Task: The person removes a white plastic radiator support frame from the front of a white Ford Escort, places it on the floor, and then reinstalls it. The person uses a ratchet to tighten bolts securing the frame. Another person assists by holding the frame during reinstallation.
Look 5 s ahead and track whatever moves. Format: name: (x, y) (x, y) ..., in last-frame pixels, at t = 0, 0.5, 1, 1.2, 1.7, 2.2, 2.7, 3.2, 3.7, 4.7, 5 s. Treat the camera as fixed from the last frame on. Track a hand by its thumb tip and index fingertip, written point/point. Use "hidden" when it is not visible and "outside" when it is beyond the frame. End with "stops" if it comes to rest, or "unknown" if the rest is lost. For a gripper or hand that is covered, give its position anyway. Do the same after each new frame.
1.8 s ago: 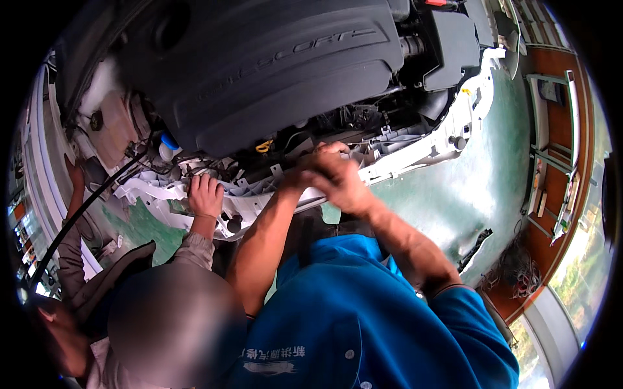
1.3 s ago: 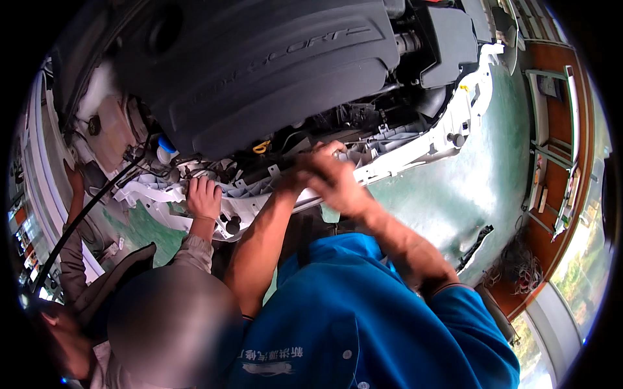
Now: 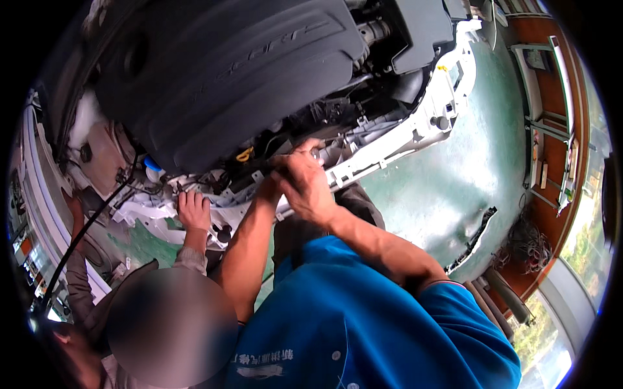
left hand: (328, 171)/(333, 153) (312, 165)/(314, 148) (319, 163)/(318, 144) (320, 168)/(316, 150) (320, 160)/(317, 147) (316, 163)/(316, 149) (321, 165)/(319, 151) (316, 159)/(315, 146) (326, 157)/(322, 148) (324, 162)/(322, 150) (315, 157)/(313, 146)
right hand: (277, 181)/(276, 165) (274, 191)/(270, 177) (306, 153)/(302, 139) (325, 140)/(320, 138) (289, 180)/(286, 167) (265, 202)/(261, 186) (275, 191)/(279, 177) (290, 175)/(288, 164) (330, 132)/(325, 129) (327, 130)/(328, 122) (320, 134)/(316, 127)

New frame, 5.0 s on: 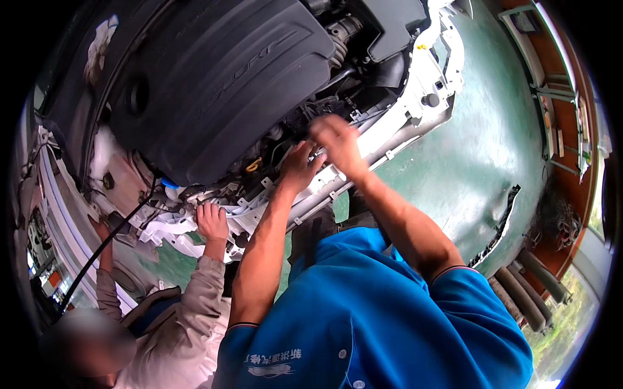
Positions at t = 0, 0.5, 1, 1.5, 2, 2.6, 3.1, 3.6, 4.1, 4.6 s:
metal ratchet wrench: (316, 149) (325, 139) (324, 145) hidden hidden hidden (317, 153) (325, 141) stops
right hand: (316, 132)/(313, 126) (338, 111)/(333, 107) (324, 132)/(328, 128) (302, 159)/(298, 148) (289, 166)/(290, 158) (298, 167)/(297, 158) (319, 140)/(316, 137) (333, 122)/(328, 123) (335, 125)/(332, 121) (328, 130)/(321, 129)

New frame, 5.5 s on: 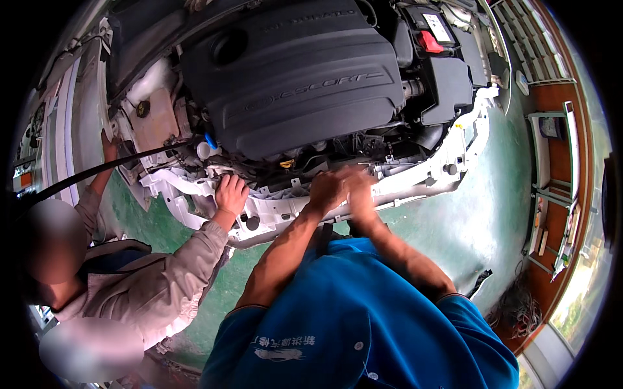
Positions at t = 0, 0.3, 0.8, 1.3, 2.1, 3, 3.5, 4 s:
right hand: (345, 179)/(342, 172) (364, 161)/(359, 155) (376, 159)/(369, 155) (351, 173)/(347, 167) (368, 163)/(363, 161) (359, 163)/(357, 160) (344, 176)/(343, 168) (341, 177)/(340, 164)

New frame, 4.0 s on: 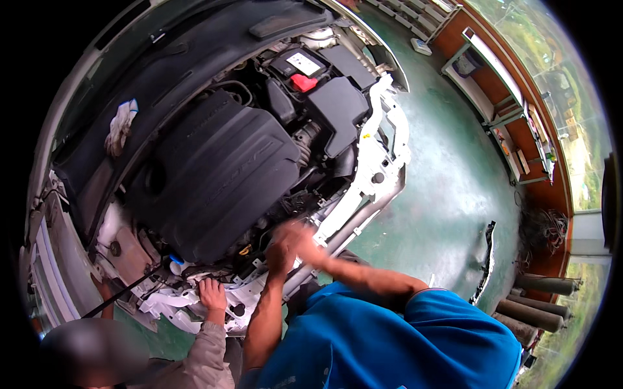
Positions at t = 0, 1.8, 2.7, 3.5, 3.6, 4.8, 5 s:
right hand: (288, 239)/(281, 229) (289, 241)/(286, 234) (284, 246)/(280, 240) (279, 255)/(274, 251) (277, 254)/(273, 249) (281, 229)/(276, 228) (282, 239)/(276, 238)

